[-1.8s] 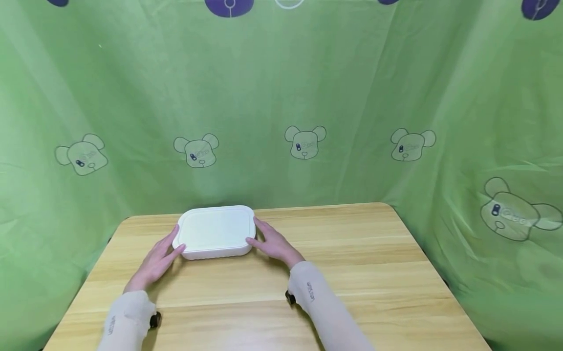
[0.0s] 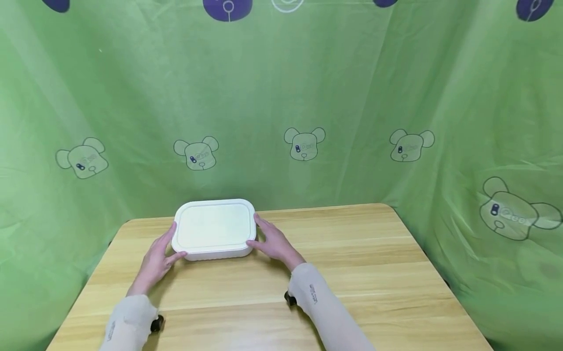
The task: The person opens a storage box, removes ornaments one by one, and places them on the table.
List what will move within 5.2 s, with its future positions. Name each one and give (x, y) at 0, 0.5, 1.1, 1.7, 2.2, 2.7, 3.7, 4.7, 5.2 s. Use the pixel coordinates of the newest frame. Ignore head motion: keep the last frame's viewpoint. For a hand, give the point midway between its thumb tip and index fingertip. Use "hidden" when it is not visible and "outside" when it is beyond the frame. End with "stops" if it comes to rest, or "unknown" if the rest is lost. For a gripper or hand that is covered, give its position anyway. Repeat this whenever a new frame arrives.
white plastic box lid: (215, 226) (215, 226) (212, 238) (210, 257) (209, 273) (207, 286) (210, 293) stops
left hand: (196, 236) (195, 234) (187, 243) (182, 258) (180, 268) (179, 278) (184, 283) (189, 283) (189, 284)
right hand: (265, 225) (269, 223) (268, 231) (268, 246) (266, 258) (266, 268) (266, 275) stops

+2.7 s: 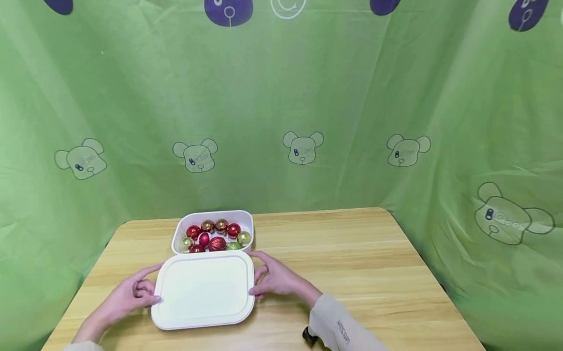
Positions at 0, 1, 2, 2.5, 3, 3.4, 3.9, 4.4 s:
left hand: (176, 280) (181, 285) (186, 285) (186, 286) (186, 288) (186, 284) (178, 251) (186, 249)
right hand: (263, 270) (263, 278) (264, 279) (263, 280) (264, 281) (264, 281) (265, 258) (261, 234)

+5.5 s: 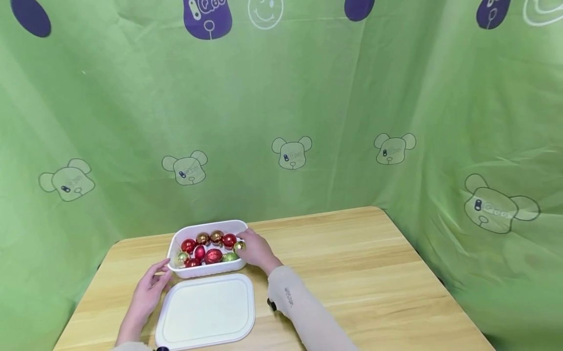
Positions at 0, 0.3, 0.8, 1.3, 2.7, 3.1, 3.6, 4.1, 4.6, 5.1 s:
shiny gold ball ornament: (239, 247) (239, 247) (238, 249) (238, 250) (238, 250) (237, 248) (238, 243) (241, 239) (255, 235) (267, 233)
right hand: (251, 242) (251, 244) (252, 246) (251, 249) (249, 248) (249, 246) (249, 241) (252, 237) (265, 232) (279, 230)

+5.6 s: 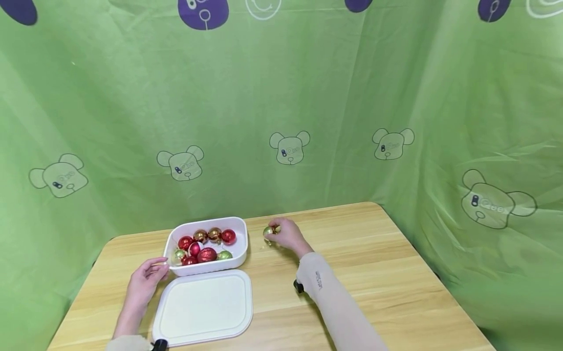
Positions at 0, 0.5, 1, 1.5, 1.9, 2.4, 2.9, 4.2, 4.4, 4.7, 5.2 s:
shiny gold ball ornament: (269, 232) (269, 234) (269, 234) (269, 234) (269, 235) (265, 239) (260, 247) stops
right hand: (281, 230) (281, 232) (280, 231) (281, 231) (281, 232) (278, 223) (254, 225) (241, 239) (241, 240) (241, 240) (241, 235)

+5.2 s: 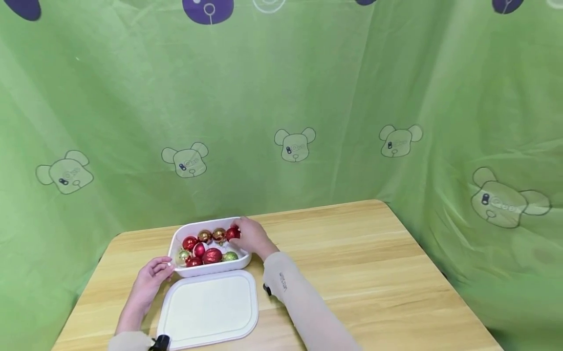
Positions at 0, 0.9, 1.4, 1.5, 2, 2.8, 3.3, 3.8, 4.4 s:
shiny red ball ornament: (233, 234) (249, 225) (268, 227) (272, 228) (282, 236) (285, 242) stops
right hand: (246, 233) (262, 224) (282, 225) (284, 226) (295, 234) (297, 241) (297, 239) (294, 229) (245, 240)

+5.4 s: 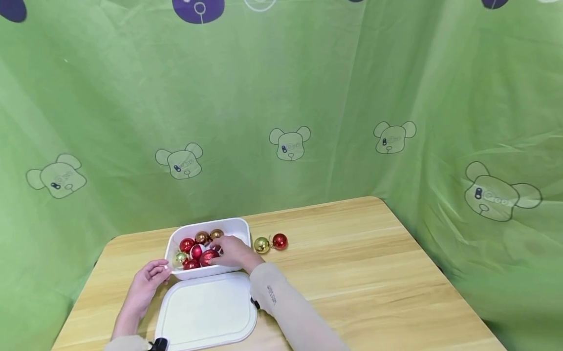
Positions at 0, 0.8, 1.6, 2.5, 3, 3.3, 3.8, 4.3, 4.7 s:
large ribbed red ornament: (209, 257) (210, 255) (211, 247) (270, 227) (292, 227) (297, 231) (298, 235) stops
right hand: (224, 254) (225, 253) (227, 244) (284, 224) (306, 223) (311, 228) stops

